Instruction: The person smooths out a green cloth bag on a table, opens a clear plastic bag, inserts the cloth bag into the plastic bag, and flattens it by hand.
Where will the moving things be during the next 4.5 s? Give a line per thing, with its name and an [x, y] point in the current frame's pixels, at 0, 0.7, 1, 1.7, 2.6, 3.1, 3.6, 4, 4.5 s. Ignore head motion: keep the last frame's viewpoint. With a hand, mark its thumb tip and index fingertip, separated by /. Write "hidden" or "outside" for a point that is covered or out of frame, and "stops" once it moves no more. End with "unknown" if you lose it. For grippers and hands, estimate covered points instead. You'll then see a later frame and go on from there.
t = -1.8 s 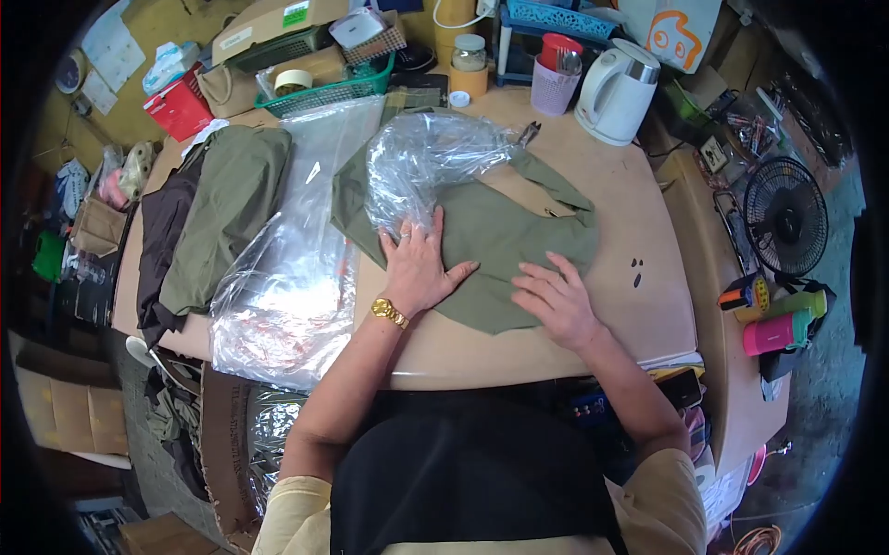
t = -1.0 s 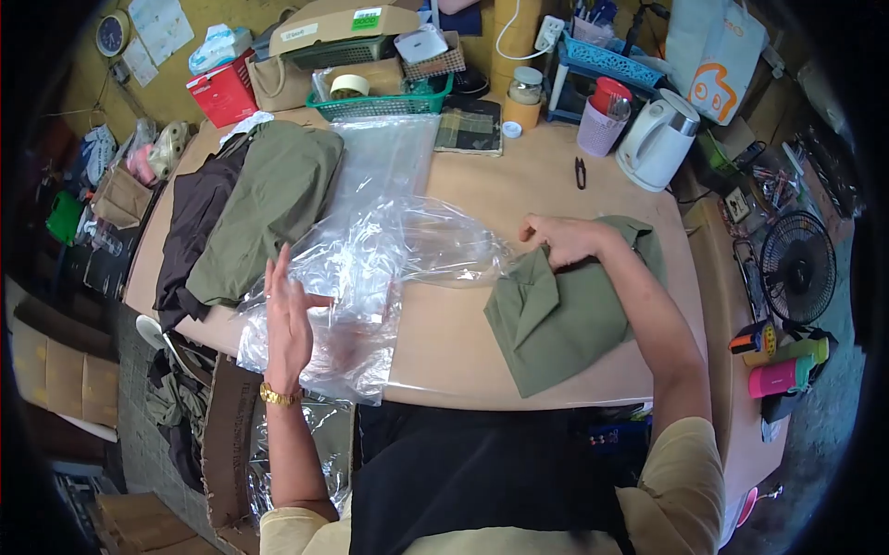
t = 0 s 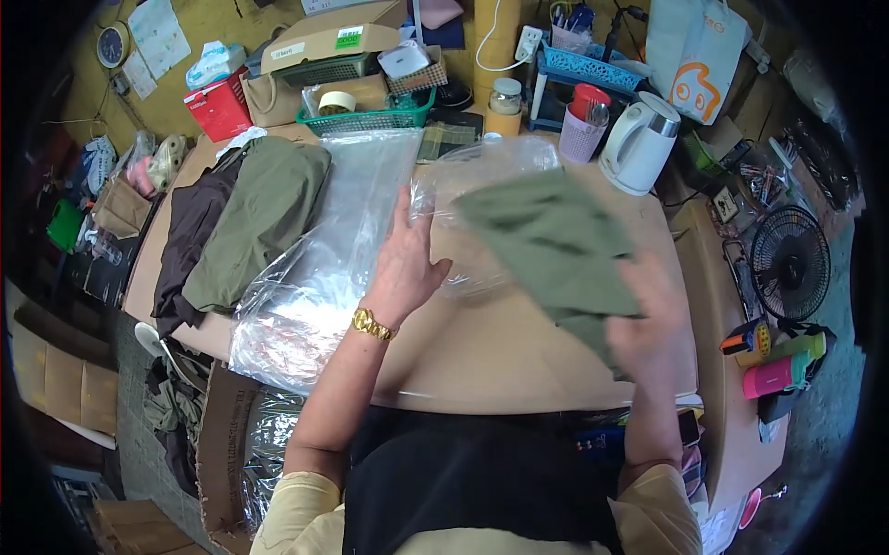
olive green cloth shoulder bag: [558, 257] [516, 261] [510, 291] [471, 268] [441, 267] [434, 251] [440, 271] [448, 273] [494, 282]
clear plastic bag: [479, 208] [507, 155] [467, 235] [462, 240] [439, 280] [444, 271] [448, 298] [496, 294] [528, 298]
small gray fabric scrap: hidden [600, 261] [600, 261] [600, 261] [616, 263] [549, 177] [499, 164] stops
black thread snips: [559, 179] [559, 179] [559, 179] [559, 179] [559, 179] [535, 160] [499, 154] stops
left hand: [435, 259]/[428, 195] [454, 322]/[490, 250] [475, 329]/[506, 248] [401, 367]/[424, 295] [602, 242]/[609, 238] [531, 180]/[531, 178] [508, 247]/[501, 230] [672, 313]/[669, 307] [452, 420]/[507, 339]
right hand: [621, 298]/[613, 256] [550, 173]/[550, 159] [478, 232]/[471, 219] [473, 232]/[474, 208] [383, 263]/[397, 214] [387, 260]/[396, 214] [402, 263]/[386, 230] [416, 258]/[408, 223] [481, 245]/[485, 206]

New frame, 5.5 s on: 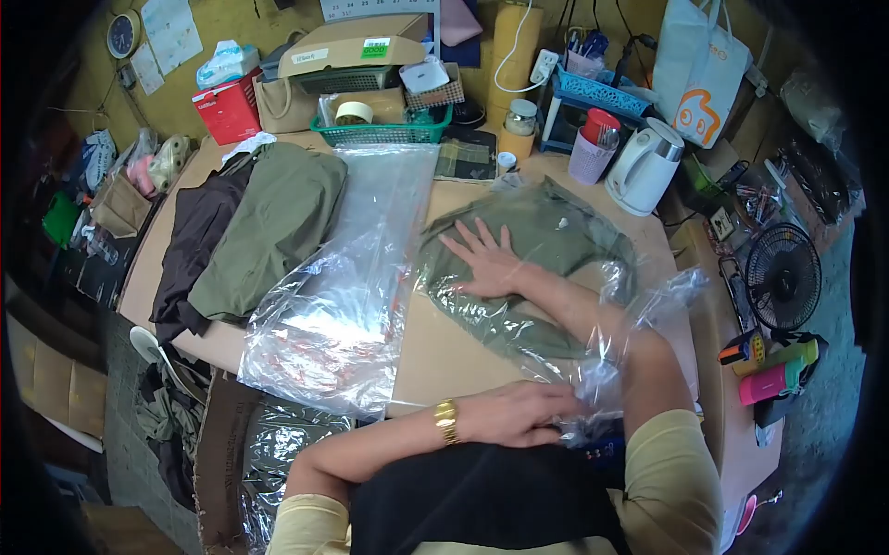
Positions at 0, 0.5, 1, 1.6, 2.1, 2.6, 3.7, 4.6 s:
olive green cloth shoulder bag: [517, 264] [499, 266] [501, 287] [482, 279] [471, 283] [468, 279] [458, 191] [430, 285]
clear plastic bag: [549, 291] [526, 289] [534, 298] [518, 296] [516, 297] [531, 295] [554, 196] [488, 308]
left hand: [554, 431]/[574, 404] [520, 408]/[524, 395] [461, 316]/[450, 276] [517, 375]/[528, 304] [611, 333]/[628, 328] [635, 421]/[696, 386] [353, 234]/[352, 220] [622, 373]/[640, 364]
right hand: [453, 290]/[449, 234] [436, 326]/[405, 286] [456, 269]/[465, 230] [462, 243]/[478, 200] [446, 243]/[448, 207] [423, 281]/[416, 247] [707, 206]/[690, 211] [470, 305]/[456, 267]

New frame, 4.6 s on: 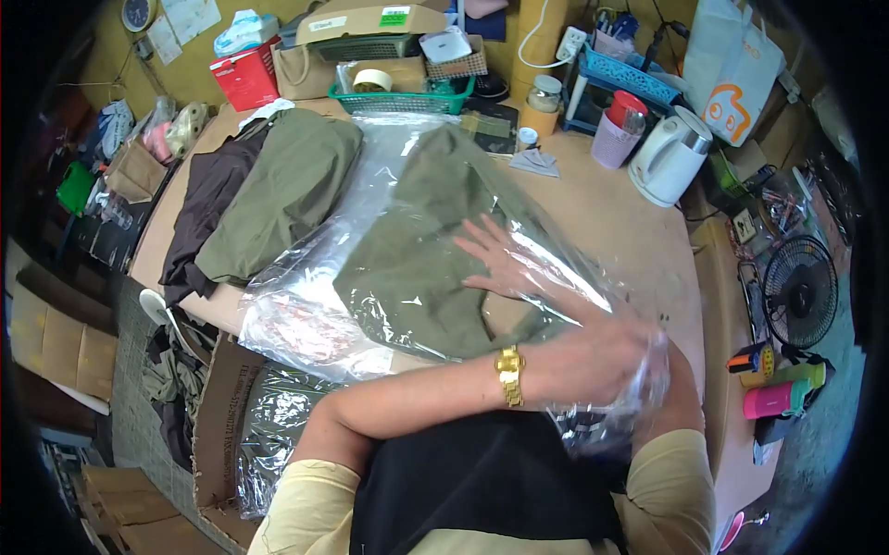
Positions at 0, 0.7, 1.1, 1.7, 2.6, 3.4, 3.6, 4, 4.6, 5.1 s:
olive green cloth shoulder bag: [438, 257] [481, 259] [482, 261] [481, 251] [476, 263] [467, 251] [460, 252] [463, 251] [471, 270] [477, 268]
clear plastic bag: [493, 284] [515, 284] [517, 283] [511, 295] [507, 292] [496, 286] [493, 286] [504, 278] [516, 292] [525, 286]
left hand: [626, 369]/[646, 362] [358, 282]/[365, 271] [372, 271]/[386, 258] [411, 328]/[415, 296] [419, 336]/[408, 291] [417, 326]/[405, 295] [421, 337]/[417, 304] [449, 369]/[455, 347] [394, 299]/[389, 284] [397, 311]/[364, 273]
right hand: [477, 281]/[466, 240] [397, 279]/[380, 250] [416, 281]/[396, 255] [452, 296]/[454, 258] [435, 286]/[415, 261] [410, 297]/[399, 260] [385, 301]/[366, 260] [396, 296]/[375, 249] [461, 220]/[476, 187] [441, 217]/[445, 173]

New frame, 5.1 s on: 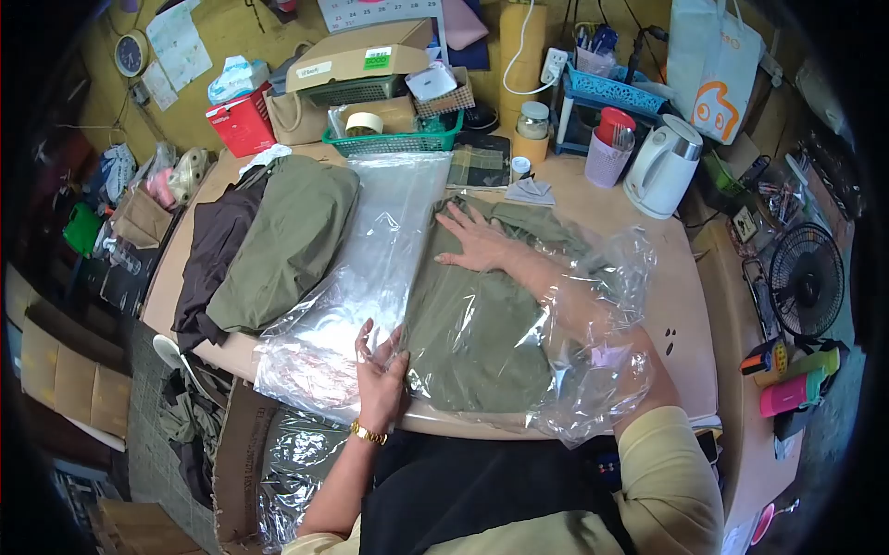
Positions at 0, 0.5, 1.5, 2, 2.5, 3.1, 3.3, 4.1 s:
olive green cloth shoulder bag: [479, 305] [484, 320] [486, 316] [486, 316] [486, 316] [486, 316] [486, 316] [448, 299]
clear plastic bag: [528, 319] [527, 338] [543, 338] [552, 328] [544, 323] [539, 332] [532, 325] [527, 322]
left hand: [404, 355]/[370, 320] [411, 380]/[391, 348] [480, 366]/[466, 314] [604, 356]/[605, 280] [641, 300]/[641, 280] [579, 326]/[573, 294] [592, 288]/[590, 275] [592, 326]/[608, 281]
right hand: [440, 259]/[441, 214] [605, 416]/[580, 387] [612, 288]/[618, 261] [637, 331]/[631, 335] [614, 317]/[604, 307] [622, 328]/[612, 327] [603, 308]/[598, 300] [482, 282]/[486, 248]

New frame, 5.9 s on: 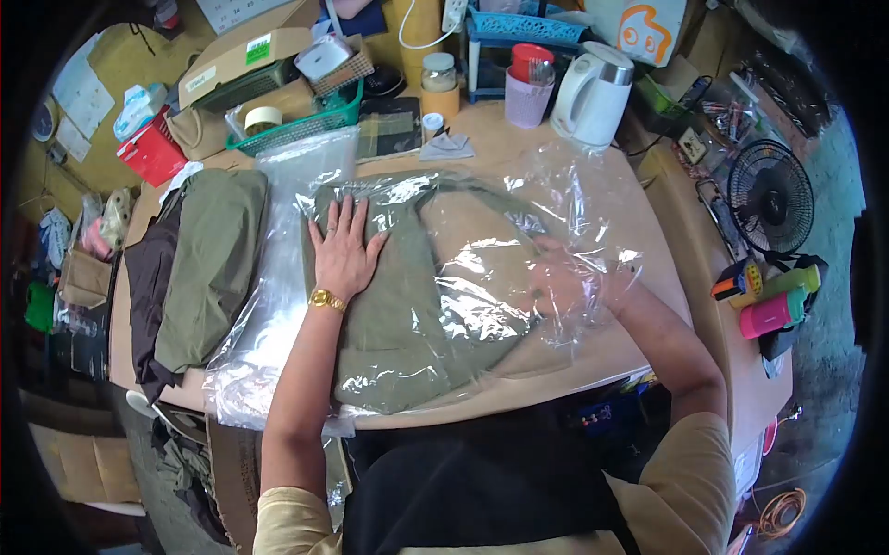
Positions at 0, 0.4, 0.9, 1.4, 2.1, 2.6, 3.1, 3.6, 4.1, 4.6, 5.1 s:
olive green cloth shoulder bag: [400, 294] [407, 287] [407, 287] [407, 287] [406, 290] [422, 222] [277, 314] [304, 315] [297, 321] [293, 331] [276, 361]
clear plastic bag: [465, 280] [474, 276] [483, 273] [475, 275] [455, 279] [454, 119] [402, 213] [380, 292] [369, 307] [339, 292] [300, 310]
right hand: [525, 300]/[515, 278] [586, 345]/[573, 328] [664, 229]/[674, 210] [635, 172]/[641, 175] [558, 228]/[575, 222] unknown

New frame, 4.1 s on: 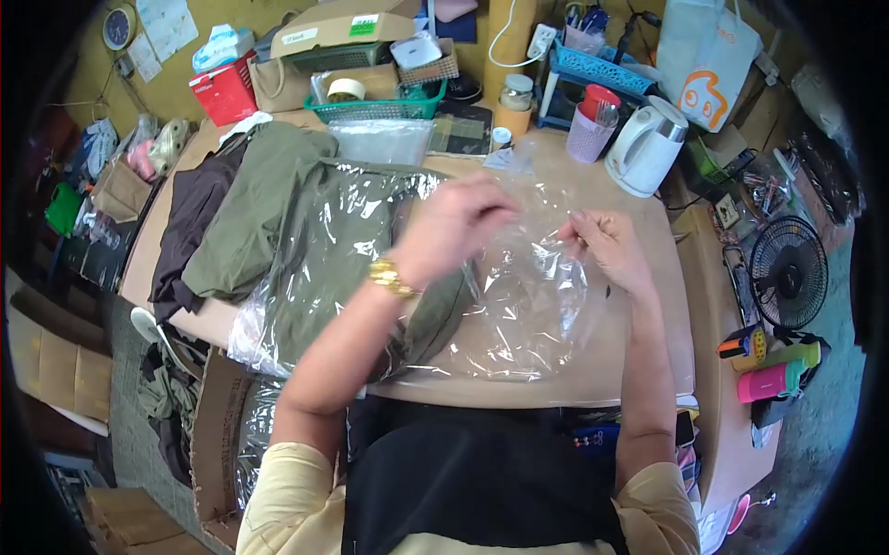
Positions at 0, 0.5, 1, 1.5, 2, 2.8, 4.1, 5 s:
olive green cloth shoulder bag: [361, 264] [354, 271] [330, 294] [347, 288] [347, 294] [374, 270] stops
clear plastic bag: [428, 271] [408, 248] [368, 253] [389, 255] [385, 255] [407, 281] [400, 278] [399, 279]
left hand: [503, 215]/[509, 202] [320, 110]/[315, 113] [260, 85]/[266, 125] [293, 101]/[285, 124] [193, 108]/[227, 133] [486, 244]/[483, 187] [483, 288]/[484, 275] [453, 301]/[478, 287]
right hand: [570, 212]/[562, 232] [606, 249]/[613, 252] [583, 224]/[592, 219] [621, 209]/[624, 217] [646, 226]/[632, 227] [504, 245]/[514, 223] [491, 261]/[488, 244] [480, 251]/[492, 248]

